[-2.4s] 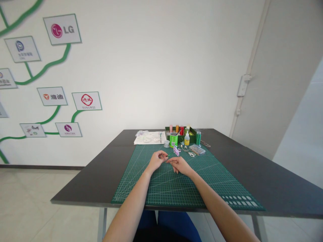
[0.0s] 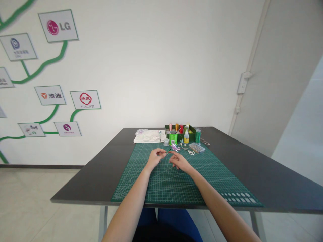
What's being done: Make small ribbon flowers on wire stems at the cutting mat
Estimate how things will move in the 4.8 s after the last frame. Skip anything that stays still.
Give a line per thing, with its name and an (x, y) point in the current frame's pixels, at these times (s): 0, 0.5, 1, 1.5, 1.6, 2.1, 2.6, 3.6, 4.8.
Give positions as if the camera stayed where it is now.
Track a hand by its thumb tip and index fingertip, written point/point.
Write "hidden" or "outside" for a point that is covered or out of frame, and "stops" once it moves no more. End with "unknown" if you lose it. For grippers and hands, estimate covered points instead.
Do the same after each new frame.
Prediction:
right hand: (169, 160)/(166, 153) (167, 158)/(167, 159) (168, 157)/(168, 159) (168, 157)/(169, 160) (168, 157)/(169, 160) (168, 157)/(167, 156) (168, 155)/(169, 157) (169, 156)/(169, 147) (170, 155)/(169, 155)

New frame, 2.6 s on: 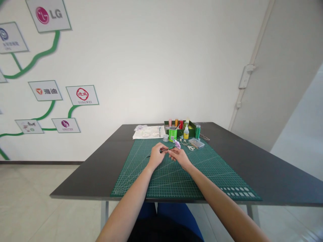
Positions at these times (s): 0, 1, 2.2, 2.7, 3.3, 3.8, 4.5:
purple ribbon flower on a dark stem: (176, 145) (174, 140) (173, 139) (173, 139) (175, 139) stops
left hand: (167, 151)/(168, 151) (168, 148)/(169, 146) (168, 147)/(167, 145) (167, 148)/(168, 145) (167, 148)/(170, 144) stops
right hand: (167, 151)/(168, 153) (168, 152)/(169, 143) (169, 151)/(169, 151) (170, 150)/(169, 151) (171, 149)/(171, 150) stops

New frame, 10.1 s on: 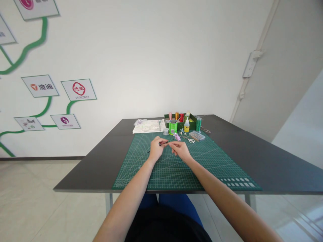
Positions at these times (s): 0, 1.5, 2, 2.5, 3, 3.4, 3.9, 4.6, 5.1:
purple ribbon flower on a dark stem: (176, 138) (173, 134) (180, 136) (179, 135) (177, 134) (178, 134) (174, 130) (170, 127) (167, 127)
left hand: (167, 144)/(169, 141) (163, 140)/(166, 138) (169, 143)/(173, 142) (174, 144)/(173, 145) (175, 143)/(173, 144) (178, 145)/(176, 148) (176, 142)/(173, 143) (173, 142)/(172, 139) (162, 137)/(163, 136)
right hand: (168, 144)/(167, 146) (168, 143)/(165, 142) (171, 140)/(174, 141) (173, 141)/(176, 143) (173, 140)/(174, 139) (175, 139)/(176, 143) (176, 136)/(171, 134) (177, 128)/(171, 132) (175, 133)/(173, 133)

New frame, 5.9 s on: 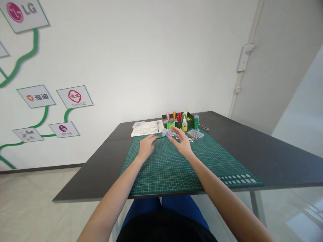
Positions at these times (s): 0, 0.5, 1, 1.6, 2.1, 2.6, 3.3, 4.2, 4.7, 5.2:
purple ribbon flower on a dark stem: (168, 134) (165, 134) (158, 134) (155, 134) (158, 136) (158, 136) (164, 142) stops
left hand: (155, 139)/(160, 138) (156, 140)/(160, 139) (152, 142)/(155, 141) (151, 141)/(153, 142) (152, 142)/(155, 142) (153, 142)/(155, 143) (154, 145)/(158, 144) stops
right hand: (169, 138)/(170, 128) (168, 142)/(162, 132) (167, 144)/(162, 132) (163, 148)/(156, 138) (162, 149)/(155, 139) (163, 148)/(155, 139) (163, 146)/(161, 137) (164, 146)/(162, 145) (164, 147)/(160, 141) (166, 145)/(161, 140)

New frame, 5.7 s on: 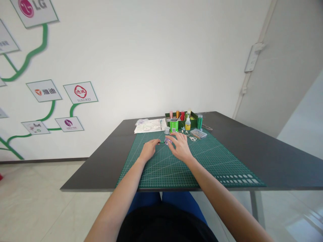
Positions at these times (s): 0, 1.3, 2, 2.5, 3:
purple ribbon flower on a dark stem: (167, 141) (163, 144) (162, 145) (163, 146) (164, 147)
right hand: (169, 141)/(166, 137) (167, 141)/(163, 141) (166, 141)/(167, 144) (159, 141)/(158, 144) (160, 144)/(158, 147)

